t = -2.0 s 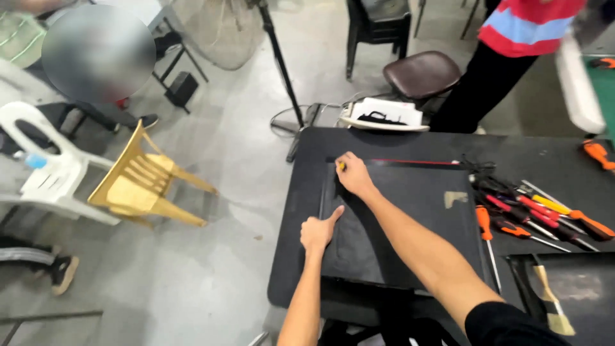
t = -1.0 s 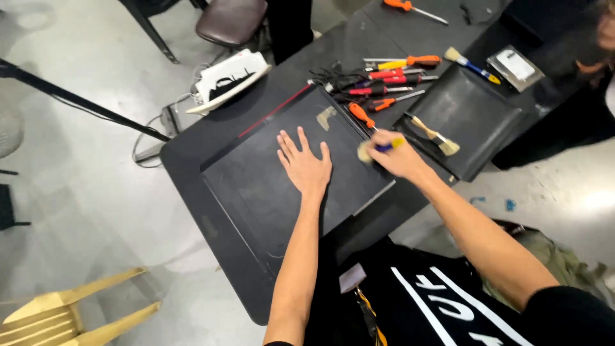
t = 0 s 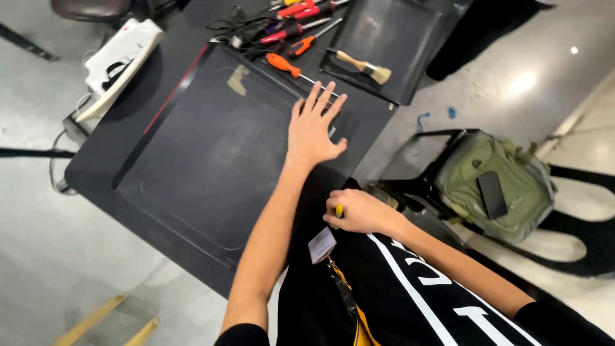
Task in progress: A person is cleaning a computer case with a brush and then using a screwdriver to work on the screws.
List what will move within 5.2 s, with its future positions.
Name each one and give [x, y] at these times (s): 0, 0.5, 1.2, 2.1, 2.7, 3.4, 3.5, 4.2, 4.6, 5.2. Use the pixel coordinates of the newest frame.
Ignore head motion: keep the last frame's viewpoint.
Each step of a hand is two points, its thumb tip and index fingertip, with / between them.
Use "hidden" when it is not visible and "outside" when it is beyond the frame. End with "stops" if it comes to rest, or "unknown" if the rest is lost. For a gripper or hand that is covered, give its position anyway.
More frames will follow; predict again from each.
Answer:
paintbrush with blue and yellow handle: [337, 211] [352, 186] [333, 127] [279, 157] [219, 122] [120, 198] [133, 229] [123, 240] [251, 312] [263, 292]
left hand: [342, 145]/[345, 97] [338, 131]/[334, 121] [174, 127]/[152, 122] [189, 129]/[167, 135] [128, 209]/[122, 200] [190, 220]/[151, 223] [183, 222]/[153, 224] [142, 217]/[127, 217] [265, 288]/[262, 286] [257, 279]/[257, 274]
right hand: [327, 216]/[336, 217] [338, 190]/[340, 192] [323, 124]/[323, 123] [270, 169]/[268, 167] [216, 133]/[214, 130] [116, 214]/[114, 216] [143, 248]/[138, 246] [172, 198]/[157, 185] [247, 135]/[242, 136] [253, 150]/[251, 155]

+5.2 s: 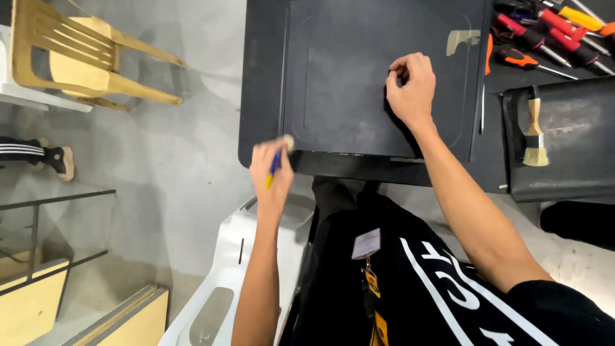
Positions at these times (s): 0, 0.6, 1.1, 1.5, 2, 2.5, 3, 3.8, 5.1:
paintbrush with blue and yellow handle: [277, 161] [279, 160] [278, 180] [291, 185] [298, 177] [297, 170] [294, 171] [296, 165] [288, 154]
left hand: [284, 149]/[289, 146] [290, 139]/[291, 136] [288, 152]/[283, 146] [296, 164]/[290, 159] [308, 151]/[297, 149] [308, 147]/[299, 146] [308, 147]/[301, 145] [311, 143]/[309, 145] [304, 132]/[303, 136]

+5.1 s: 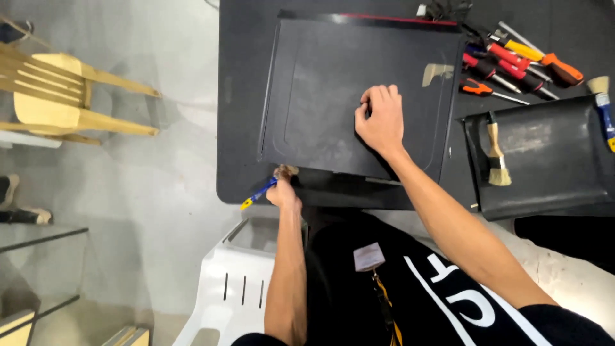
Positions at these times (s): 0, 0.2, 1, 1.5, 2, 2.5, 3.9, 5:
paintbrush with blue and yellow handle: [268, 186] [267, 186] [330, 207] [387, 203] [386, 190] [447, 174] [445, 164] [445, 164]
left hand: [282, 165]/[282, 168] [283, 169]/[278, 169] [325, 219]/[329, 206] [348, 166]/[358, 126] [326, 118]/[312, 72] [301, 92]/[264, 94] [383, 157]/[366, 112] [378, 148]/[362, 102]
right hand: [365, 106]/[364, 105] [366, 106]/[366, 105] [306, 209]/[315, 191] [385, 195]/[383, 195] [380, 188]/[377, 192] [446, 172]/[441, 178] [460, 126]/[464, 119] [468, 127]/[473, 115]

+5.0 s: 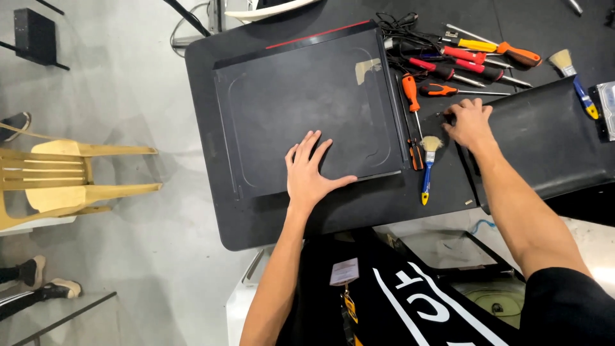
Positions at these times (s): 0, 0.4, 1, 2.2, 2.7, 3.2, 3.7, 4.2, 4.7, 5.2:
long thin screwdriver with black and orange handle: [408, 133] [408, 133] [408, 133] [408, 243] [412, 257] [409, 262] [406, 254] [403, 253] [402, 253] [398, 246]
small metal screw: hidden hidden [390, 177] [383, 166] [390, 192] [387, 195] [386, 186] stops
left hand: [357, 179]/[331, 141] [358, 178]/[332, 140] [388, 172]/[388, 169] [378, 159]/[379, 153] [390, 187]/[387, 180] [391, 191]/[385, 184] [386, 180]/[385, 179] [384, 180]/[384, 175] [388, 182]/[384, 179] [393, 195]/[398, 187]
right hand: [445, 126]/[447, 114] [434, 109]/[435, 108] [392, 177]/[404, 163] [416, 264]/[413, 257] [419, 282]/[419, 277] [415, 283]/[412, 277] [409, 266]/[407, 259] [404, 265]/[403, 258] [403, 260]/[400, 256] [401, 248]/[394, 245]

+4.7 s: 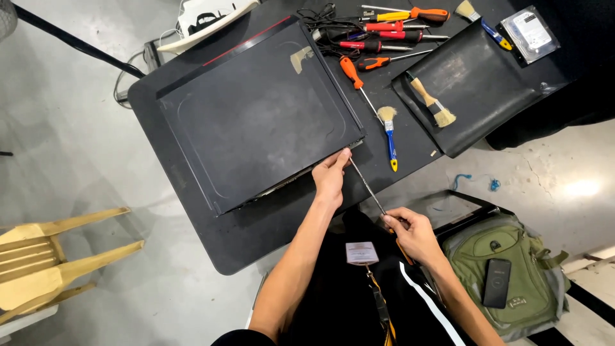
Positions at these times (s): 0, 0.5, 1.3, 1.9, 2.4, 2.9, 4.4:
long thin screwdriver with black and orange handle: [384, 213] [378, 208] [374, 202] [373, 201] [370, 196] [368, 197] hidden
left hand: [350, 151]/[346, 151] [357, 160]/[361, 153] [347, 164]/[346, 143] [342, 152]/[356, 131] [340, 155]/[356, 132] [340, 156]/[356, 133] [360, 176]/[361, 181]
right hand: [387, 218]/[383, 216] [380, 207]/[374, 207] [374, 200]/[369, 197] [366, 195]/[368, 195] [364, 188]/[367, 185] [361, 186]/[363, 185] [378, 170]/[379, 165]

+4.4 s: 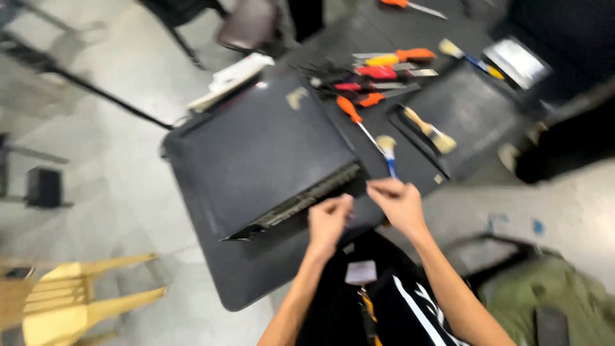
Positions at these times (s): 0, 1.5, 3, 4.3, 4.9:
long thin screwdriver with black and orange handle: hidden [407, 217] [413, 238] [377, 232] [375, 236]
left hand: [349, 198]/[352, 204] [341, 182]/[345, 180] [348, 193]/[350, 196] [333, 154]/[331, 137] [337, 156]/[336, 137]
right hand: [367, 191]/[367, 186] [372, 202]/[375, 208] [373, 214]/[376, 220] [354, 199]/[354, 206] [356, 197]/[349, 203]

